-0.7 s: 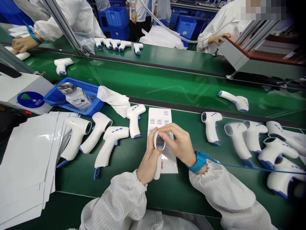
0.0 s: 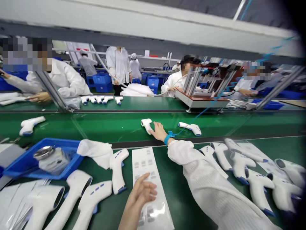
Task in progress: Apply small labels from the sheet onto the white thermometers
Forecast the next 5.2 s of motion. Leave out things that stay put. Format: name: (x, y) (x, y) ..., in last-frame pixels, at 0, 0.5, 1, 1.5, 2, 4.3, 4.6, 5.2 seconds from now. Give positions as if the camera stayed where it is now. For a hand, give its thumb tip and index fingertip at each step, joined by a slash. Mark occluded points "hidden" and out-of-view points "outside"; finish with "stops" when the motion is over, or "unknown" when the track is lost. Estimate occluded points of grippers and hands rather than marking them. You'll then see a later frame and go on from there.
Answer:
white and blue thermometer: (147, 125) (78, 129) stops
white and blue thermometer: (191, 128) (174, 154) (136, 210) (141, 197) (140, 196) (139, 196) (143, 198) (137, 193)
small clear label: hidden hidden hidden (152, 171) (153, 189) (144, 180) (145, 182) (141, 178)
left hand: (148, 185)/(149, 171) (144, 179)/(145, 171) (145, 186)/(131, 175) (150, 181)/(137, 169) (149, 183)/(138, 167) unknown

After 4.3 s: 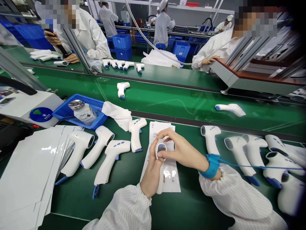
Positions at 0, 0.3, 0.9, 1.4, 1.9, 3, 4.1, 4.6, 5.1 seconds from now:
white and blue thermometer: (161, 163) (162, 164) (159, 160) (169, 90) stops
white and blue thermometer: (231, 109) (231, 109) (231, 109) (231, 109) (215, 99) (160, 156) (157, 148) (156, 147) (155, 146)
small clear label: hidden hidden hidden hidden hidden (166, 135) (167, 167) (158, 147) (157, 146)
right hand: (159, 151)/(157, 142) (162, 142)/(159, 143) (161, 179)/(155, 159) (184, 101)/(188, 99) (201, 103)/(205, 100) (168, 133)/(166, 132) (168, 164)/(170, 167) (159, 142)/(160, 145) (159, 142)/(159, 143)

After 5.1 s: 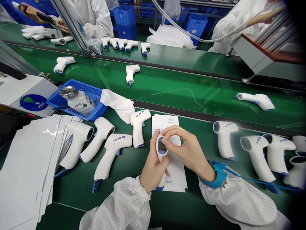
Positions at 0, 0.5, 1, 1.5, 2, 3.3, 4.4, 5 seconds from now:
white and blue thermometer: (162, 155) (162, 156) (163, 156) (163, 156) (163, 157) (94, 69) stops
white and blue thermometer: (256, 100) (256, 100) (256, 100) (256, 100) (256, 100) hidden (156, 153) (159, 152)
left hand: (170, 152)/(158, 130) (169, 155)/(159, 130) (168, 152)/(158, 130) (163, 148)/(157, 131) (165, 149)/(159, 131) (161, 146)/(157, 134) (163, 143)/(151, 125) (164, 147)/(154, 126)
right hand: (165, 141)/(164, 142) (164, 140)/(164, 142) (165, 140)/(165, 142) (165, 139)/(165, 141) (159, 144)/(160, 136) unknown

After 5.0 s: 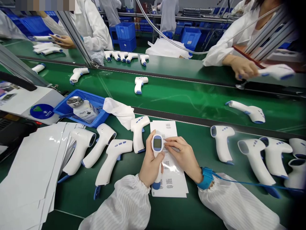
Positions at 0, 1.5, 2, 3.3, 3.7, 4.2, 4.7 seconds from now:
white and blue thermometer: (157, 155) (156, 155) (156, 155) (152, 154) (154, 156) (153, 122) (140, 75)
white and blue thermometer: (248, 111) (248, 111) (248, 111) (248, 111) (248, 111) (248, 111) (182, 96)
small clear label: (165, 146) (159, 143) (159, 143) (159, 143) (159, 143) (153, 124) hidden
left hand: (163, 151)/(154, 131) (166, 151)/(158, 131) (165, 151)/(157, 131) (159, 145)/(156, 131) (160, 148)/(155, 131) (160, 147)/(142, 123) (153, 142)/(153, 132)
right hand: (167, 145)/(163, 145) (160, 136)/(161, 139) (160, 136)/(161, 138) (157, 140)/(158, 136) (159, 133)/(157, 136) (156, 132)/(155, 120) (184, 106)/(189, 101)

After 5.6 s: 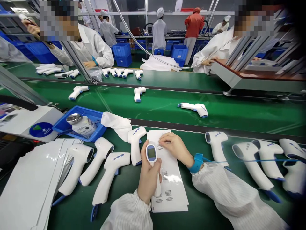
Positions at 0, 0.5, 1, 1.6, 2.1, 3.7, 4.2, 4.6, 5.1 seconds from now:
white and blue thermometer: (153, 165) (150, 159) (151, 158) (151, 158) (151, 160) (140, 167) (158, 176) (157, 173) (155, 170)
white and blue thermometer: (195, 109) (195, 109) (195, 109) (195, 109) (195, 109) (150, 102) (197, 154) stops
small clear label: (161, 147) (163, 158) (155, 148) (155, 149) (154, 149) (148, 153) (160, 157) (162, 158) (165, 160)
left hand: (160, 156)/(147, 142) (160, 150)/(150, 137) (160, 157)/(151, 137) (160, 158)/(151, 137) (157, 151)/(150, 138) (146, 144)/(145, 138) (165, 162)/(156, 145) unknown
right hand: (160, 143)/(158, 144) (164, 161)/(168, 163) (155, 144)/(156, 146) (155, 144)/(156, 145) (155, 144)/(156, 145) (157, 108)/(160, 104) (198, 142)/(188, 134) (165, 154)/(168, 157) (163, 159)/(167, 151)

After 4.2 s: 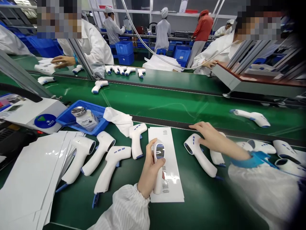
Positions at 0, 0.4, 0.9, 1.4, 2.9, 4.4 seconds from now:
right hand: (196, 140)/(187, 132) (165, 148)/(167, 151) (163, 152)/(167, 145) (161, 150)/(163, 146) (160, 146)/(163, 139) (163, 142)/(162, 146)

